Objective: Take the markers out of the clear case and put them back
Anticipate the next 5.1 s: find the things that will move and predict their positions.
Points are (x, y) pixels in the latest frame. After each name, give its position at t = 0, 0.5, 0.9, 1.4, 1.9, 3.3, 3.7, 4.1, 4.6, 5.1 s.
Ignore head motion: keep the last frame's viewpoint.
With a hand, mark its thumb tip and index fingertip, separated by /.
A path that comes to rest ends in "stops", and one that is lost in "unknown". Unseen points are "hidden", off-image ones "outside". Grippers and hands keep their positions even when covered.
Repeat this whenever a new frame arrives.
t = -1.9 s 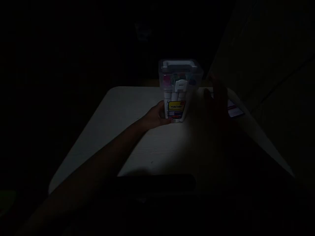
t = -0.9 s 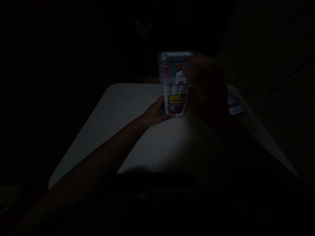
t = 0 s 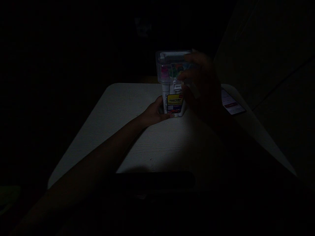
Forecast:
clear plastic marker case: (175, 87) (175, 86) (175, 87) (175, 87) (175, 89) (175, 100) (174, 100) (174, 100) (168, 100) (168, 100)
left hand: (175, 117)/(172, 99) (175, 117)/(172, 99) (174, 118)/(172, 99) (173, 118)/(171, 99) (174, 118)/(172, 100) (165, 108)/(160, 89) (158, 94)/(157, 91) (158, 93)/(156, 91) (149, 90)/(150, 91) (149, 89)/(149, 91)
right hand: (183, 86)/(170, 78) (180, 89)/(174, 63) (182, 53)/(188, 11) (173, 45)/outside (164, 67)/(169, 74) (198, 86)/(190, 85) (196, 86)/(188, 89) (196, 87)/(192, 91) (192, 92)/(186, 95) (188, 95)/(186, 95)

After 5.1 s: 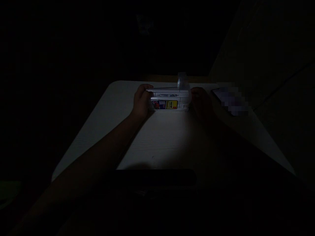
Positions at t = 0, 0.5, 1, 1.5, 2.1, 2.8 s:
left hand: (151, 87)/(151, 89) (149, 86)/(149, 89) (145, 84)/(146, 88) stops
right hand: (190, 94)/(188, 94) (188, 98)/(186, 96) (185, 101)/(182, 97) (184, 101)/(180, 95) (181, 103)/(181, 97) (182, 97)/(182, 97)

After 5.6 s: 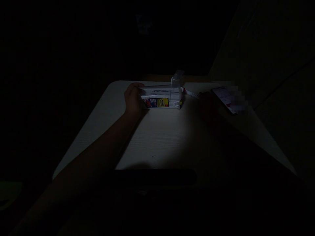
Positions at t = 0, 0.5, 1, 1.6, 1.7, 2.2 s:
right hand: (199, 101)/(198, 94) (185, 99)/(178, 93) (183, 98)/(178, 94) (190, 96)/(186, 91) (186, 99)/(182, 92) (187, 98)/(184, 93)

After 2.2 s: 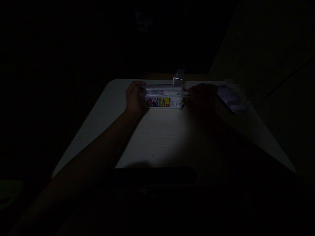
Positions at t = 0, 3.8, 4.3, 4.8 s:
right hand: (187, 96)/(184, 91) (182, 102)/(178, 98) (184, 99)/(181, 97) (183, 103)/(179, 98)

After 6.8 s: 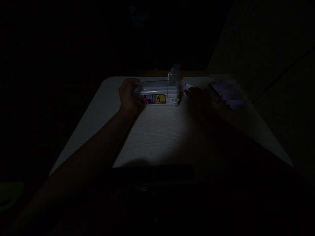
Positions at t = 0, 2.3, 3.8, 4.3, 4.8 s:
right hand: (191, 99)/(183, 93) (185, 99)/(182, 92) (184, 99)/(181, 96) (190, 100)/(181, 95) (180, 98)/(171, 93)

